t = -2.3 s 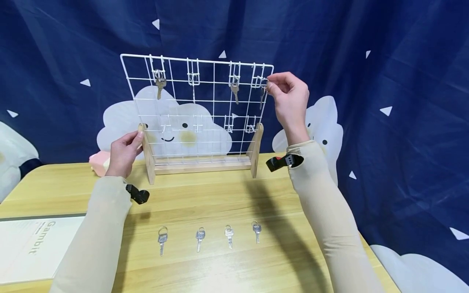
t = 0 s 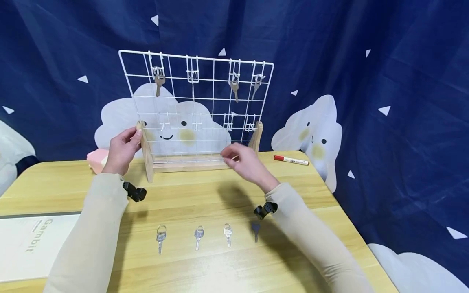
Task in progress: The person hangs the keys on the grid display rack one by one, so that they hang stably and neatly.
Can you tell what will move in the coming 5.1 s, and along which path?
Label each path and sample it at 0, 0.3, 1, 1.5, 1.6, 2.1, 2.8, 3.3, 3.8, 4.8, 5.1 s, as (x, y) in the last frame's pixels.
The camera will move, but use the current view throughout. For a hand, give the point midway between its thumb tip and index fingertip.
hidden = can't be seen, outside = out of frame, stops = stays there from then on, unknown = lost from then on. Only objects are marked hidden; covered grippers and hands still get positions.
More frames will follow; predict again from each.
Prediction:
silver key with ring: (160, 238) (160, 238) (160, 238) (160, 237) (160, 238) (161, 236) (159, 229) (163, 209) (165, 196) (168, 179) (165, 168)
right hand: (221, 158) (200, 179) (164, 217) (156, 229) (156, 231) (162, 231) (157, 225) (160, 208) (163, 193) (165, 171) (163, 160)

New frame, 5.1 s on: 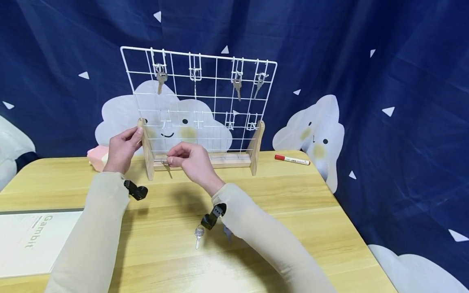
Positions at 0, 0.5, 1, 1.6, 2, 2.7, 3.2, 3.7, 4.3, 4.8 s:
silver key with ring: (166, 166) (166, 149) (166, 137) (166, 135) stops
silver key with ring: (199, 234) (199, 234) (199, 234) (199, 234) (199, 234) (199, 234) (199, 234) (198, 235) (200, 231) (202, 221)
right hand: (164, 159) (162, 139) (163, 127) (164, 131) (172, 145) (193, 194) (199, 221) (197, 230) (201, 225) (199, 217)

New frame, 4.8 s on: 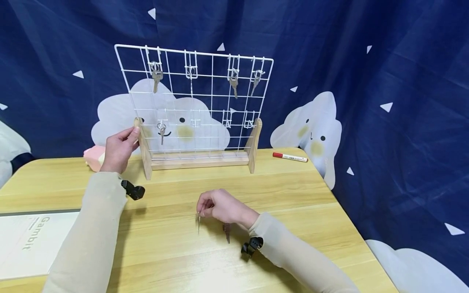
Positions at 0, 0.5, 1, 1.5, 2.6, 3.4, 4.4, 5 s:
silver key with ring: (199, 220) (200, 211) (201, 201) (200, 187) (198, 156) (195, 135) (196, 131) (196, 130)
right hand: (197, 216) (197, 207) (199, 197) (199, 183) (198, 149) (196, 128) (196, 127) (201, 143)

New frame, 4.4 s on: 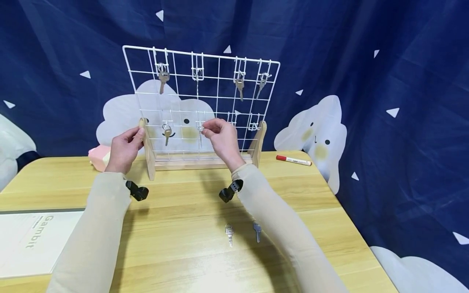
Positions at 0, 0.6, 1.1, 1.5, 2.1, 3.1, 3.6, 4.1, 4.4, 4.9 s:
silver key with ring: (229, 233) (229, 233) (229, 233) (229, 233) (229, 233) (229, 233) (230, 232) (228, 225) (227, 215) (230, 202)
right hand: (201, 128) (206, 144) (212, 164) (221, 182) (228, 215) (226, 229) (226, 226) (225, 218) (227, 211) (229, 200)

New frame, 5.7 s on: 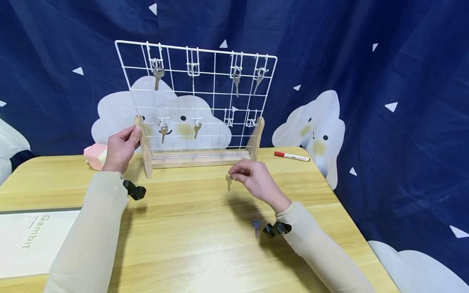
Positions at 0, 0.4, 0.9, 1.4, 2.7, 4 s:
silver key with ring: (229, 180) (229, 168) (231, 152) (231, 134) (230, 129) (230, 129)
right hand: (228, 176) (229, 163) (232, 145) (233, 126) (235, 140) (250, 203)

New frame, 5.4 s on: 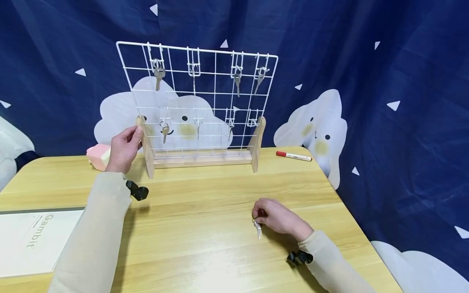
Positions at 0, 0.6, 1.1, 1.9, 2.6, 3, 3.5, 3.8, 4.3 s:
silver key with ring: (258, 227) (256, 225) (252, 215) (253, 205) (252, 185) (255, 169) (258, 154) (260, 142) (258, 131)
right hand: (254, 220) (253, 216) (252, 210) (252, 201) (252, 181) (256, 163) (259, 146) (260, 135) (260, 125)

